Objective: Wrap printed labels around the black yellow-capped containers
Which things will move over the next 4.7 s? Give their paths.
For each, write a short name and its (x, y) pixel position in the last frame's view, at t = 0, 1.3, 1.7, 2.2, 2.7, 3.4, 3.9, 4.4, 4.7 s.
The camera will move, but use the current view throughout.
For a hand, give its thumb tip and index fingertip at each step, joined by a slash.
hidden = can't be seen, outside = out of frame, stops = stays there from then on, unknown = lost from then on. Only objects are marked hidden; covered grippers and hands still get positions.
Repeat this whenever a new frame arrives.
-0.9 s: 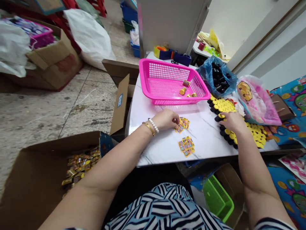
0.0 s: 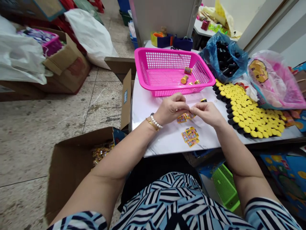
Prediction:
black yellow-capped container: (204, 101) (204, 101) (204, 101) (203, 100) (201, 96) (193, 99) (196, 99) (185, 99) (183, 100)
yellow printed label: (189, 112) (185, 100) (185, 102) (184, 105) (185, 101) (184, 100) (189, 100) (181, 99) (182, 100)
left hand: (189, 109)/(189, 108) (187, 100)/(184, 100) (186, 101)/(182, 101) (187, 105)/(184, 106) (183, 101)/(184, 100) (180, 97)/(181, 98) (187, 99)/(185, 95) (186, 106)/(185, 98) (188, 106)/(187, 100)

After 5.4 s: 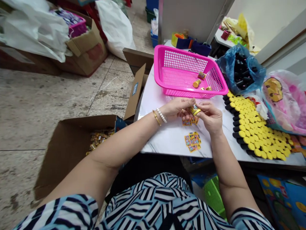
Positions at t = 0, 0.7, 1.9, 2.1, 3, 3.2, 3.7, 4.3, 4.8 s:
left hand: (201, 101)/(196, 110) (198, 97)/(195, 111) (200, 108)/(198, 103) (200, 104)/(194, 108) (199, 101)/(194, 110) (198, 99)/(194, 108) (200, 107)/(192, 116) (197, 102)/(190, 111) (198, 100)/(192, 109)
right hand: (196, 114)/(198, 107) (195, 112)/(197, 106) (196, 109)/(199, 105) (198, 108)/(198, 102) (197, 111)/(197, 108) (197, 110)/(201, 99) (192, 118)/(200, 94) (190, 114)/(196, 99) (193, 111)/(205, 88)

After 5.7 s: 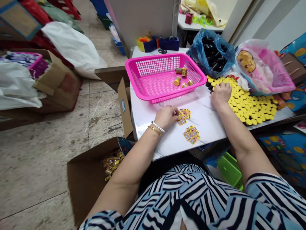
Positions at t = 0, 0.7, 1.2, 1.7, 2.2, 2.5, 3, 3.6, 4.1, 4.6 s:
black yellow-capped container: hidden (204, 109) (203, 109) (203, 109) (203, 109) (203, 109) (203, 109) (203, 109) (192, 109) (190, 113)
yellow printed label: hidden (180, 115) (181, 109) (188, 108) (190, 112) (187, 112) (185, 111) (182, 115) (176, 113) (178, 114)
left hand: (179, 117)/(178, 115) (179, 112)/(180, 111) (184, 109)/(179, 110) (187, 110)/(183, 114) (188, 115)/(186, 115) (186, 115)/(183, 114) (184, 114)/(179, 114) (183, 115)/(180, 115) (177, 113)/(173, 113) (177, 114)/(176, 113)
right hand: (215, 89)/(215, 89) (198, 109)/(199, 107) (182, 108)/(181, 114) (186, 111)/(183, 112) (193, 107)/(186, 114) (189, 110)/(183, 114) (187, 111)/(188, 120) (182, 118)/(183, 123) (194, 111)/(194, 103) (191, 115)/(190, 109)

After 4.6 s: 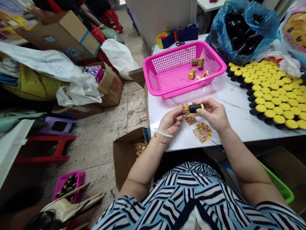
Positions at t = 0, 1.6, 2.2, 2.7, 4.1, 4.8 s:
black yellow-capped container: (196, 109) (189, 98) (194, 100) (175, 80) (173, 71) (173, 71)
yellow printed label: (185, 109) (189, 98) (195, 100) (177, 80) (173, 69) (173, 69)
yellow printed label: hidden hidden hidden hidden (205, 127) (198, 129)
left hand: (184, 109)/(183, 108) (190, 96)/(190, 91) (189, 90)/(191, 96) (182, 80)/(176, 74) (201, 136)/(207, 134) (194, 131)/(193, 131)
right hand: (196, 110)/(197, 103) (193, 100)/(190, 93) (192, 99)/(192, 94) (203, 93)/(201, 86) (205, 130)/(204, 133) (201, 127)/(201, 133)

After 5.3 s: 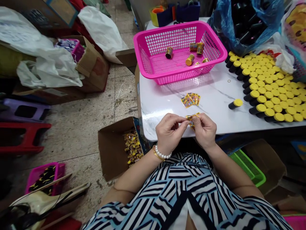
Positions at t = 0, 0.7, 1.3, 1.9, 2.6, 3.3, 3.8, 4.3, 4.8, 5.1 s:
black yellow-capped container: (235, 104) (235, 104) (206, 116) (202, 114) (195, 115) (197, 88) (200, 94) (200, 95) stops
yellow printed label: (192, 118) (189, 122) (189, 114) (189, 114) (189, 113) (194, 89) (198, 93) stops
left hand: (188, 121)/(186, 121) (191, 124)/(188, 124) (189, 115)/(187, 115) (190, 112)/(188, 114) (198, 119)/(198, 110) (201, 91)/(199, 88) (201, 88)/(199, 95) (200, 84)/(199, 98) stops
right hand: (194, 118)/(193, 124) (196, 117)/(195, 117) (208, 119)/(209, 108) (202, 119)/(206, 109) (198, 122)/(199, 110) (199, 95)/(201, 87) (203, 96)/(204, 88) (200, 98)/(200, 93) stops

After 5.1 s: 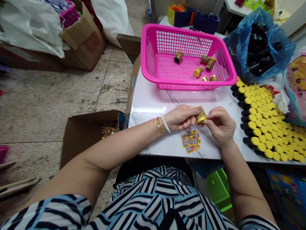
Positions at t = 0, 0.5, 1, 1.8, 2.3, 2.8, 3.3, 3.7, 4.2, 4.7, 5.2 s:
black yellow-capped container: (201, 116) (201, 118) (198, 110) (202, 115) (200, 107) (198, 77) stops
black yellow-capped container: hidden hidden hidden hidden hidden hidden hidden (231, 109) (224, 114) stops
yellow printed label: (201, 114) (201, 116) (197, 110) (200, 115) (199, 107) (199, 78) stops
yellow printed label: hidden hidden hidden hidden hidden hidden (188, 114) (189, 116) (193, 111) (194, 109) (189, 110)
left hand: (207, 105)/(200, 119) (207, 106)/(202, 118) (207, 112)/(204, 109) (209, 112)/(204, 115) (205, 105)/(199, 105) unknown
right hand: (204, 122)/(206, 117) (201, 122)/(203, 117) (205, 117)/(209, 108) (209, 117)/(207, 106) (200, 110)/(200, 105) (249, 80)/(251, 80) (250, 99)/(248, 99) (231, 108)/(234, 103) (193, 110)/(194, 115) (197, 110)/(199, 121) (194, 112)/(189, 110)

